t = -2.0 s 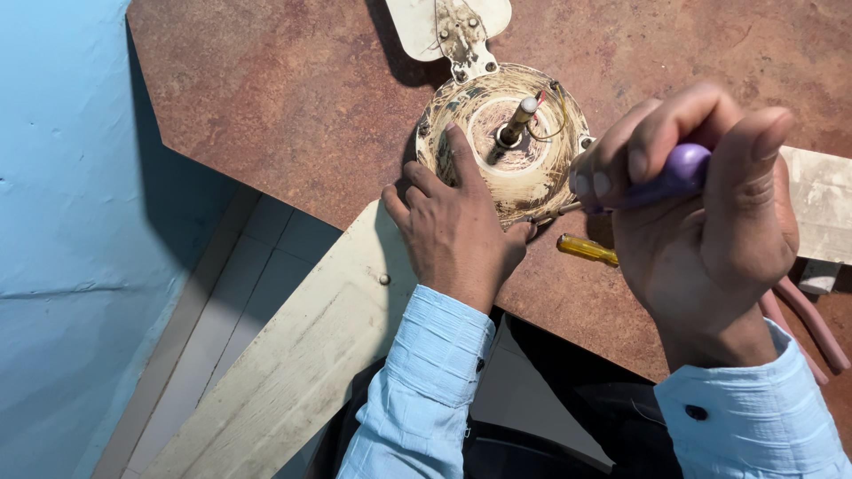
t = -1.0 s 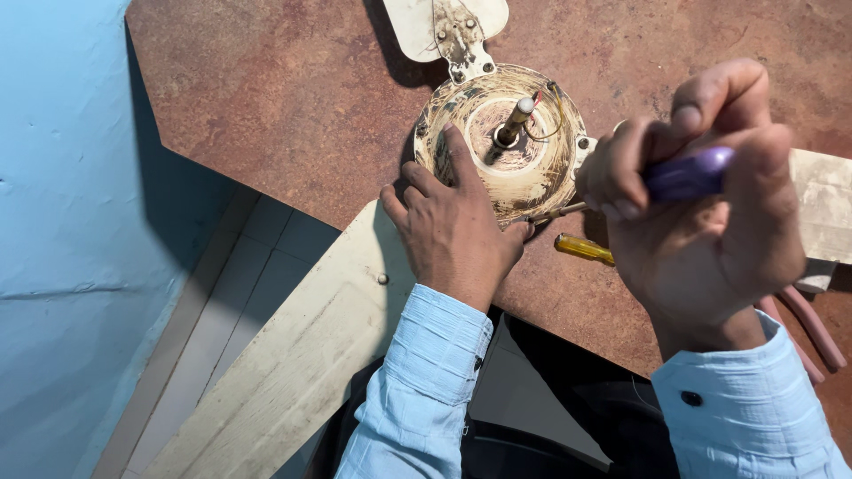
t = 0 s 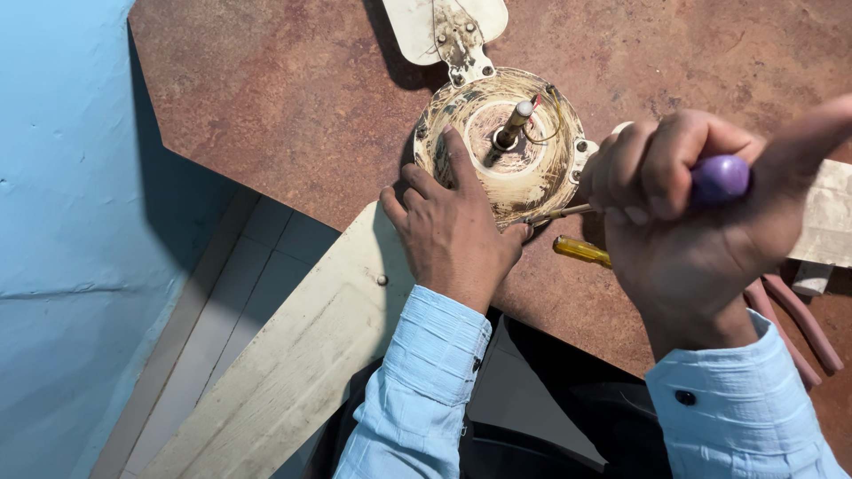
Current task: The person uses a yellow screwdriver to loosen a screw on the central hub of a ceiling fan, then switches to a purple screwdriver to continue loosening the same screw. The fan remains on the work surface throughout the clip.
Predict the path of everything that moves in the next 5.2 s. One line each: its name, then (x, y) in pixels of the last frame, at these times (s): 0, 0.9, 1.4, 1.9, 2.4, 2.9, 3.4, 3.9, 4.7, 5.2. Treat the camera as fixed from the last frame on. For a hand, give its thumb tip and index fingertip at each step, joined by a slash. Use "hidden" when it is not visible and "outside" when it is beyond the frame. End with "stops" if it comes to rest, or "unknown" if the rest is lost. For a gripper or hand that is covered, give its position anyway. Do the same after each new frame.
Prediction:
purple-handled screwdriver: (706, 182) (660, 182) (662, 186) (671, 172) (655, 175) (665, 178) (666, 175) (697, 153) (661, 172) (673, 161)
right hand: outside/(679, 213) (765, 158)/(677, 192) (770, 160)/(669, 198) (804, 151)/(657, 210) (780, 144)/(659, 185) (776, 157)/(678, 187) (774, 154)/(673, 184) (793, 145)/(686, 173) (785, 151)/(660, 183) (795, 158)/(658, 179)

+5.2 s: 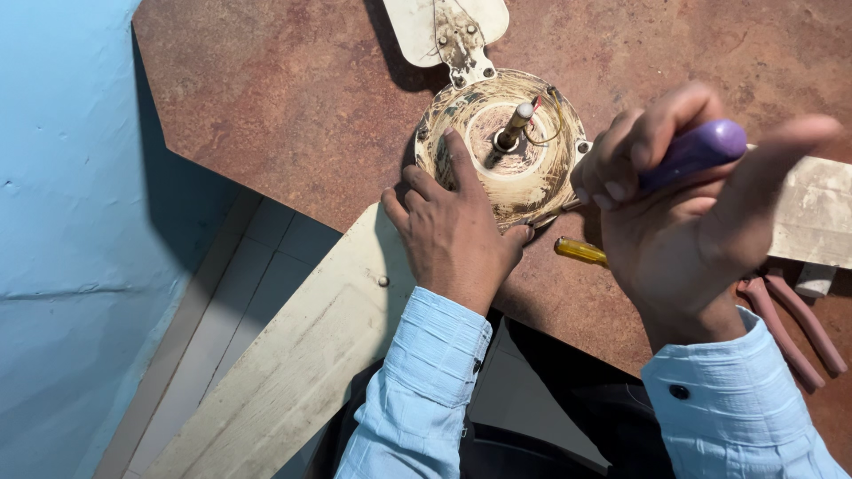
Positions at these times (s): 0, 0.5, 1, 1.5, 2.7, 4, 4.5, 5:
purple-handled screwdriver: (674, 161) (685, 156) (674, 165) (658, 174) (655, 175) (655, 157) stops
right hand: (796, 157)/(659, 178) (816, 149)/(662, 206) (812, 152)/(657, 209) (797, 151)/(653, 186) (793, 155)/(647, 192) (786, 149)/(659, 179) (778, 148)/(663, 166) (785, 154)/(658, 171)

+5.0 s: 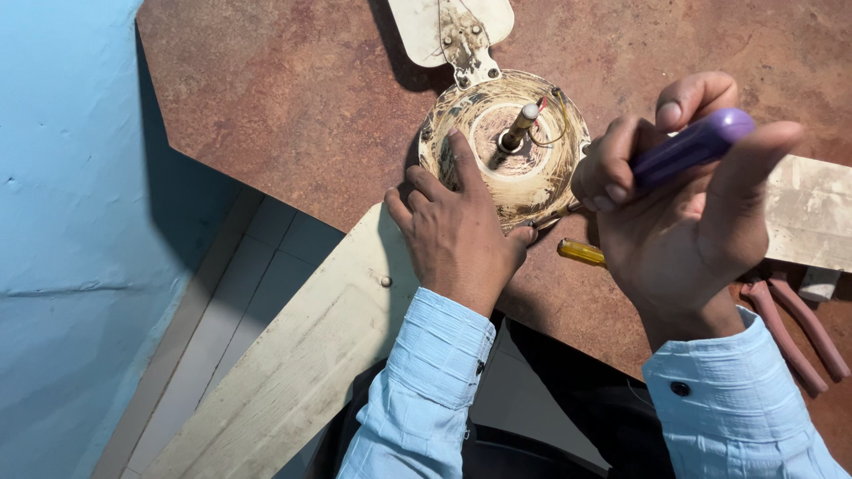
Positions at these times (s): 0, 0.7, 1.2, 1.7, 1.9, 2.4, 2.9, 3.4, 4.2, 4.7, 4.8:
purple-handled screwdriver: (663, 161) (663, 155) (660, 160) (670, 160) (659, 158) (661, 156) (660, 159) (680, 155) (703, 157) (706, 146) (696, 146)
right hand: (796, 159)/(664, 174) (786, 161)/(657, 178) (791, 159)/(656, 175) (822, 171)/(649, 195) (783, 156)/(651, 179) (796, 164)/(652, 186) (799, 167)/(649, 193) (805, 176)/(655, 218) (803, 147)/(700, 166) (799, 145)/(697, 162) (792, 145)/(692, 162)

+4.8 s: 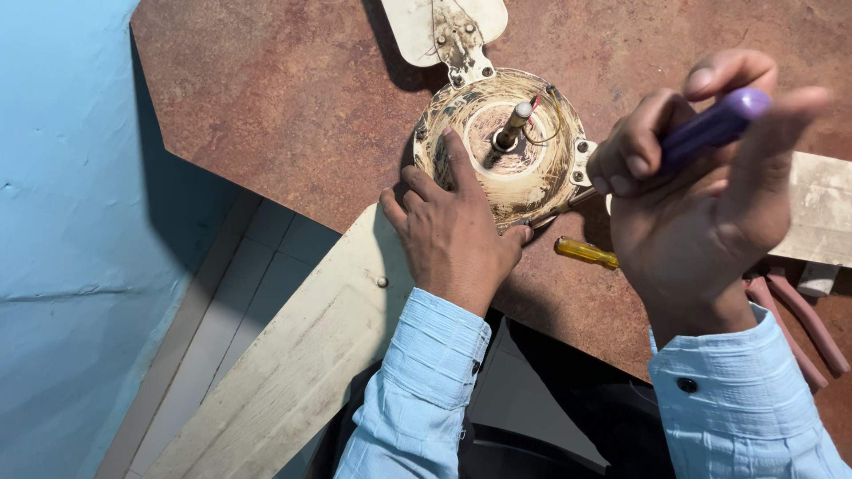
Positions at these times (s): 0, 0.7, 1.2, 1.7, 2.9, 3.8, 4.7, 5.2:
purple-handled screwdriver: (684, 142) (670, 141) (684, 150) (699, 152) (693, 152) (689, 155) (695, 158) (694, 160)
right hand: (777, 139)/(681, 159) (776, 140)/(677, 162) (784, 144)/(682, 165) (794, 147)/(686, 165) (818, 143)/(690, 166) (821, 149)/(690, 169) stops

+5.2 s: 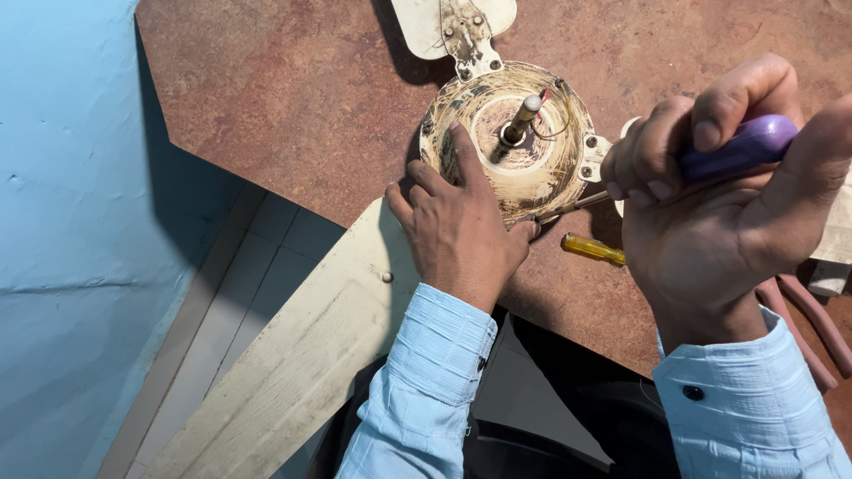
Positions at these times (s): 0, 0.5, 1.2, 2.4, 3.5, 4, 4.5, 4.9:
purple-handled screwdriver: (711, 160) (712, 161) (713, 157) (703, 152) (743, 153) (749, 148) (720, 158) (703, 156)
right hand: outside/(706, 171) outside/(707, 177) (849, 152)/(710, 174) (849, 142)/(706, 194) outside/(716, 185) (848, 126)/(712, 177) (850, 131)/(716, 177) (842, 134)/(711, 179)

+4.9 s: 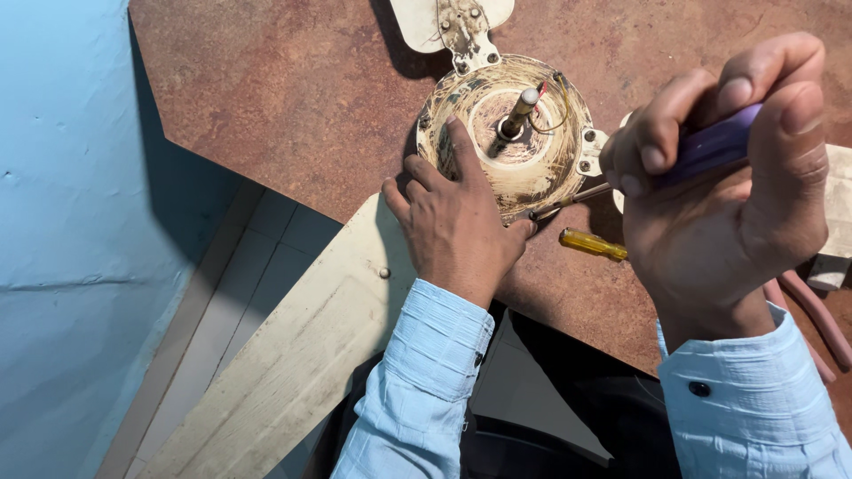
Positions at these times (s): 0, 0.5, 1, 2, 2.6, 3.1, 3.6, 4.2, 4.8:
purple-handled screwdriver: (699, 150) (710, 148) (704, 136) (707, 141) (709, 151) (693, 160) (704, 155) (705, 140) (721, 134)
right hand: (838, 127)/(707, 174) (840, 122)/(711, 166) (817, 117)/(700, 160) (830, 108)/(710, 150) (839, 107)/(716, 153) (837, 116)/(718, 158) (840, 118)/(723, 154) (833, 121)/(721, 151) (807, 127)/(711, 149)

